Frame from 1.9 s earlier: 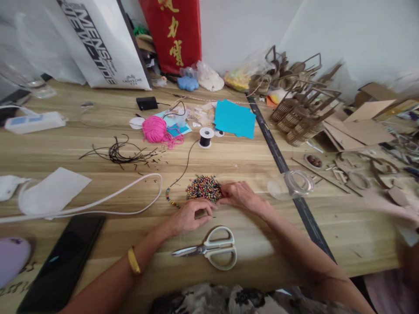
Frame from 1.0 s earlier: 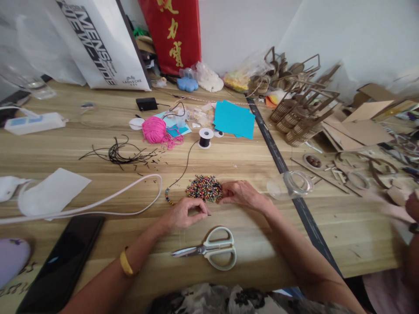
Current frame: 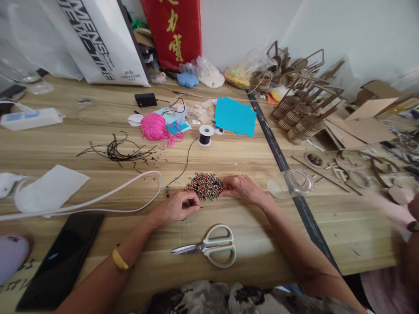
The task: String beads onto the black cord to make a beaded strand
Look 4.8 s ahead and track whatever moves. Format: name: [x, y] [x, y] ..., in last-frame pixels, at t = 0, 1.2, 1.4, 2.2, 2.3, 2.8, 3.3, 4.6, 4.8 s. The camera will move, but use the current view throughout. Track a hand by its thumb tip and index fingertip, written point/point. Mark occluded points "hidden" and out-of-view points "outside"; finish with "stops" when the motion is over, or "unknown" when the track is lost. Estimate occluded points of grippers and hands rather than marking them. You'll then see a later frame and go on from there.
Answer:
black cord strung with beads: [168, 191] [171, 183] [168, 187] [168, 190] stops
left hand: [199, 208]/[198, 210] [194, 196]/[189, 198] [199, 200]/[194, 201] [203, 197]/[199, 198] [203, 199]/[200, 199] [204, 200]/[201, 201] stops
right hand: [220, 195]/[228, 191] [213, 193]/[211, 192] [212, 192]/[211, 193] [209, 200]/[207, 198] [209, 199]/[206, 197] [208, 202]/[204, 199] [209, 202]/[205, 200] stops

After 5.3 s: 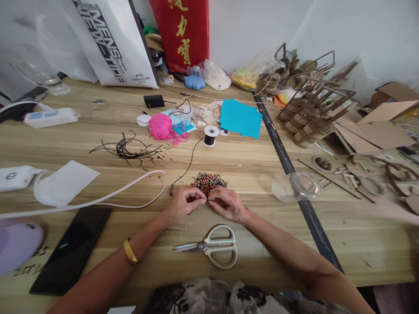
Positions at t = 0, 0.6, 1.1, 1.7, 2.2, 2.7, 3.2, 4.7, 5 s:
left hand: [207, 202]/[205, 202] [206, 202]/[205, 203] [206, 203]/[205, 204] [206, 203]/[206, 203] [207, 203]/[205, 202] [207, 204]/[204, 204] [203, 194]/[202, 196] [210, 209]/[207, 208] [210, 205]/[204, 206]

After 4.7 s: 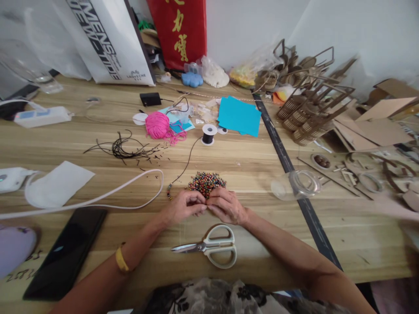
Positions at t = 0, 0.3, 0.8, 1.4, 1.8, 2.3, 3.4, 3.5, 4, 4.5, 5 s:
left hand: [209, 209]/[205, 208] [208, 205]/[202, 206] [207, 213]/[205, 216] [208, 213]/[208, 215] [211, 226]/[209, 229] [211, 227]/[210, 231] [211, 221]/[210, 224] [211, 219]/[209, 223] [207, 208]/[207, 211] [208, 205]/[206, 209] [207, 202]/[204, 205]
right hand: [209, 207]/[207, 205] [210, 206]/[209, 205] [226, 189]/[220, 193] [219, 202]/[218, 200] [215, 204]/[217, 202] [214, 202]/[215, 201] [214, 202]/[217, 201] [214, 202]/[216, 200] [215, 201]/[216, 200] [216, 199]/[214, 198] [213, 201]/[210, 200]

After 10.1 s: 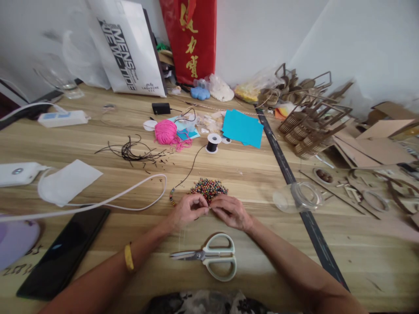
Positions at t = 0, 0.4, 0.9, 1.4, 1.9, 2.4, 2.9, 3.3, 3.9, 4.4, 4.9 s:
black cord strung with beads: [172, 195] [172, 195] [172, 194] [172, 195] [178, 186] [178, 186] [174, 190] [172, 193] stops
left hand: [210, 211]/[207, 211] [210, 210]/[207, 211] [206, 202]/[208, 203] [210, 212]/[208, 213] [199, 198]/[196, 200] [203, 200]/[199, 202] [205, 200]/[200, 203] [207, 204]/[203, 205] [207, 208]/[205, 210] stops
right hand: [214, 211]/[209, 210] [214, 209]/[210, 209] [216, 212]/[211, 211] [215, 213]/[211, 210] [217, 203]/[213, 201] [212, 208]/[212, 208] [212, 208]/[212, 207] [215, 207]/[213, 206] [213, 208]/[210, 207] stops

